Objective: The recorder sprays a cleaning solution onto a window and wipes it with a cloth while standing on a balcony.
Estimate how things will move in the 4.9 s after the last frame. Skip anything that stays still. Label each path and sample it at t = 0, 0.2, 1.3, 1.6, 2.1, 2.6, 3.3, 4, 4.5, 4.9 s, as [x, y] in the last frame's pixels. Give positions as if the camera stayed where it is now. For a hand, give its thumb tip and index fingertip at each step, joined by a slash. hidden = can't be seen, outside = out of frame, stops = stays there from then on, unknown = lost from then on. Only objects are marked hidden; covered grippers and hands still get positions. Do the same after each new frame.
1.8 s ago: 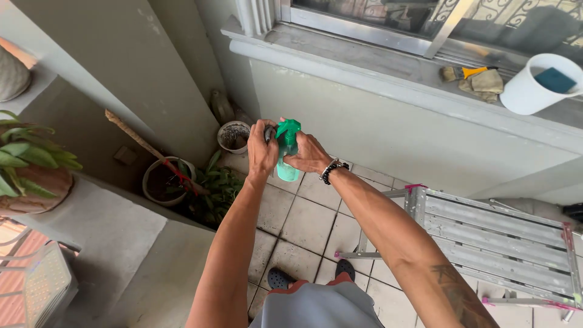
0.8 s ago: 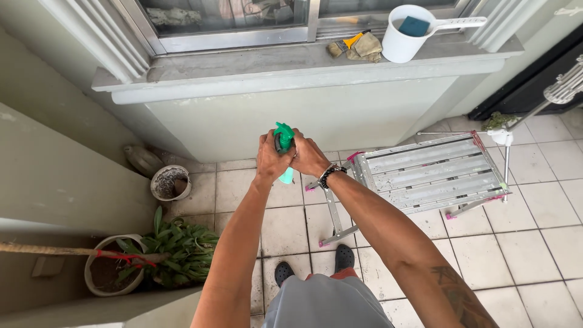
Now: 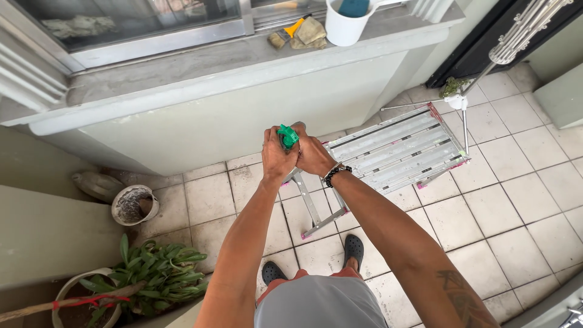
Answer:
green spray bottle: [288, 146] [302, 137] [325, 136] [324, 141] [311, 154] [286, 160] [244, 175] [216, 181] [200, 182] [202, 181]
gray cleaning cloth: [281, 143] [296, 132] [329, 127] [327, 132] [315, 145] [289, 152] [246, 165] [218, 169] [207, 170] [207, 170]
aluminum step platform: [392, 153] [392, 153] [392, 153] [392, 153] [341, 154] [318, 162] [280, 180] [256, 190] stops
left hand: [297, 144]/[284, 130] [312, 135]/[298, 123] [332, 132]/[324, 127] [329, 136]/[321, 132] [317, 151]/[310, 145] [291, 158]/[284, 152] [249, 170]/[241, 165] [224, 174]/[212, 170] [211, 176]/[200, 170] [212, 176]/[201, 170]
right hand: [287, 155]/[290, 130] [306, 149]/[307, 119] [340, 146]/[333, 132] [342, 156]/[333, 144] [345, 161]/[334, 153] [324, 168]/[312, 157] [282, 186]/[273, 173] [255, 196]/[247, 182] [251, 192]/[243, 179] [250, 191]/[241, 180]

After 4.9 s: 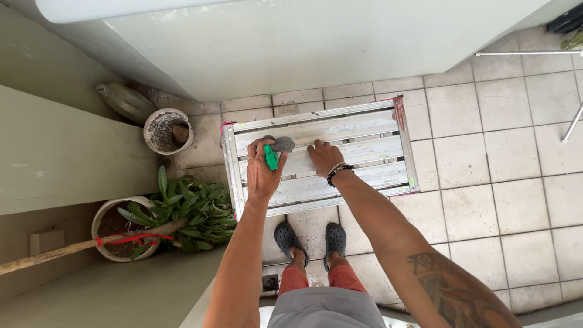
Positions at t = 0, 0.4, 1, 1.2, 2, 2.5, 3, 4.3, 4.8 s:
green spray bottle: [271, 159] [274, 158] [273, 162] [273, 161] [270, 166] [244, 173] [201, 178] [73, 92] outside
gray cleaning cloth: [281, 144] [284, 144] [282, 147] [282, 145] [281, 152] [255, 155] [216, 159] [79, 66] outside
left hand: [286, 154]/[273, 141] [290, 156]/[276, 144] [289, 157]/[272, 145] [289, 156]/[273, 144] [287, 163]/[271, 150] [257, 162]/[232, 146] [217, 158]/[178, 118] [69, 55]/[17, 23] outside
right hand: [321, 169]/[313, 149] [320, 170]/[313, 153] [297, 186]/[290, 163] [300, 170]/[294, 158] [288, 177]/[289, 164] [254, 206]/[257, 160] [195, 200]/[188, 128] [85, 138]/[58, 9] [112, 22]/outside

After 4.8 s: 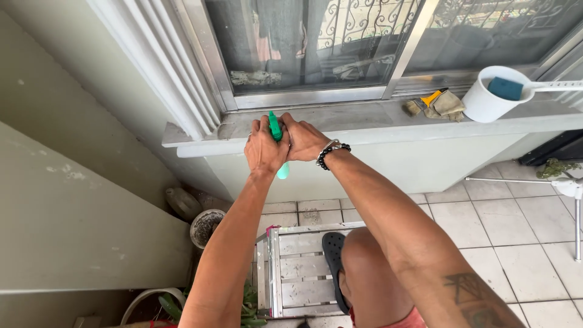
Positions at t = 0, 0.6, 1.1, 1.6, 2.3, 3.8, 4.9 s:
green spray bottle: [278, 141] [272, 128] [274, 134] [265, 102] outside hidden hidden
gray cleaning cloth: [282, 128] [275, 116] [277, 122] [270, 93] outside hidden hidden
left hand: [286, 129]/[271, 125] [278, 116]/[264, 113] [280, 122]/[268, 121] [271, 90]/[260, 84] outside unknown
right hand: [281, 158]/[284, 127] [274, 142]/[276, 114] [277, 151]/[279, 121] [266, 119]/[267, 86] outside unknown

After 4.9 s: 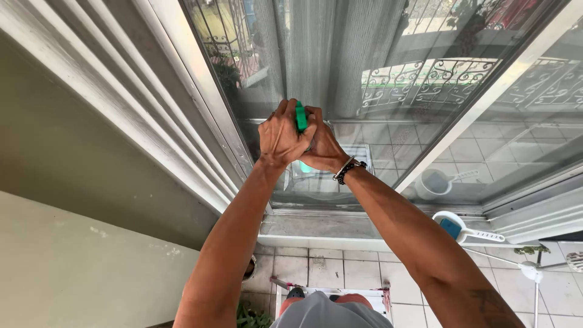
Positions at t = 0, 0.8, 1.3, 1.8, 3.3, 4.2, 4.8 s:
green spray bottle: [303, 135] [299, 123] [295, 122] [330, 120] [308, 111] [299, 74] [283, 68]
gray cleaning cloth: hidden [298, 99] [282, 100] [331, 95] [281, 78] [266, 18] [242, 13]
left hand: [310, 121]/[295, 113] [309, 102]/[290, 90] [306, 101]/[287, 81] [347, 96]/[329, 80] [286, 77]/[274, 74] [271, 24]/outside [250, 17]/[230, 13]
right hand: [286, 152]/[303, 108] [281, 127]/[298, 91] [284, 122]/[291, 87] [311, 119]/[330, 85] [297, 96]/[297, 61] [288, 45]/[291, 22] [266, 40]/[265, 15]

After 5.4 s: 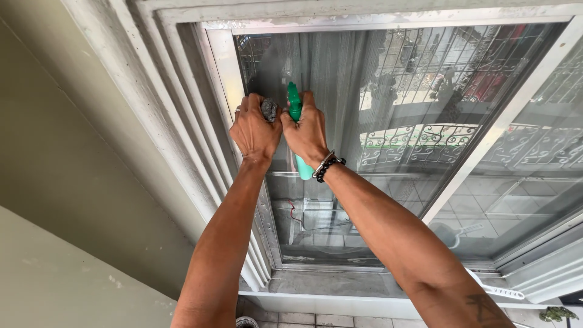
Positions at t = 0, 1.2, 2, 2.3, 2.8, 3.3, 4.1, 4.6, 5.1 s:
green spray bottle: [300, 131] [344, 144] [332, 136] [327, 136] [336, 140] [361, 144] [336, 166] [336, 189] [331, 205]
gray cleaning cloth: [269, 109] [312, 119] [294, 111] [294, 109] [307, 114] [336, 114] [307, 169] [309, 186] [309, 204]
left hand: [279, 110]/[263, 105] [321, 120]/[308, 112] [300, 106]/[277, 101] [292, 109]/[280, 102] [298, 108]/[287, 115] [332, 107]/[316, 118] [309, 158]/[309, 152] [299, 170]/[302, 177] [294, 188]/[308, 194]
right hand: [286, 110]/[293, 101] [332, 128]/[337, 120] [321, 121]/[325, 106] [314, 120]/[318, 106] [328, 125]/[332, 112] [352, 128]/[359, 117] [317, 156]/[322, 141] [314, 180]/[322, 164] [304, 201]/[318, 181]

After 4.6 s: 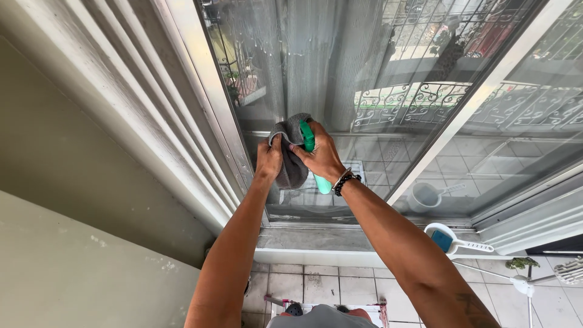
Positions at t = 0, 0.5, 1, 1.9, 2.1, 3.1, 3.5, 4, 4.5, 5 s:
green spray bottle: [315, 157] [310, 173] [316, 177] [325, 170] [322, 172] [314, 157] [309, 155] [300, 124] [308, 109] [340, 111]
gray cleaning cloth: [289, 152] [288, 171] [287, 182] [293, 164] [293, 162] [283, 140] [240, 39] [247, 53] [236, 21] [289, 10]
left hand: [279, 134]/[284, 142] [274, 154]/[289, 160] [278, 154]/[291, 163] [287, 134]/[288, 151] [290, 138]/[294, 140] [269, 141]/[282, 147] [265, 49]/[231, 24] [275, 70]/[248, 38] [266, 55]/outside [334, 33]/outside
right hand: [292, 146]/[302, 130] [282, 168]/[298, 147] [293, 169]/[301, 156] [310, 163]/[304, 142] [309, 163]/[307, 149] [302, 136]/[305, 126] [294, 137]/[295, 129] [286, 105]/[283, 93] [286, 83]/[289, 74] [325, 86]/[326, 79]

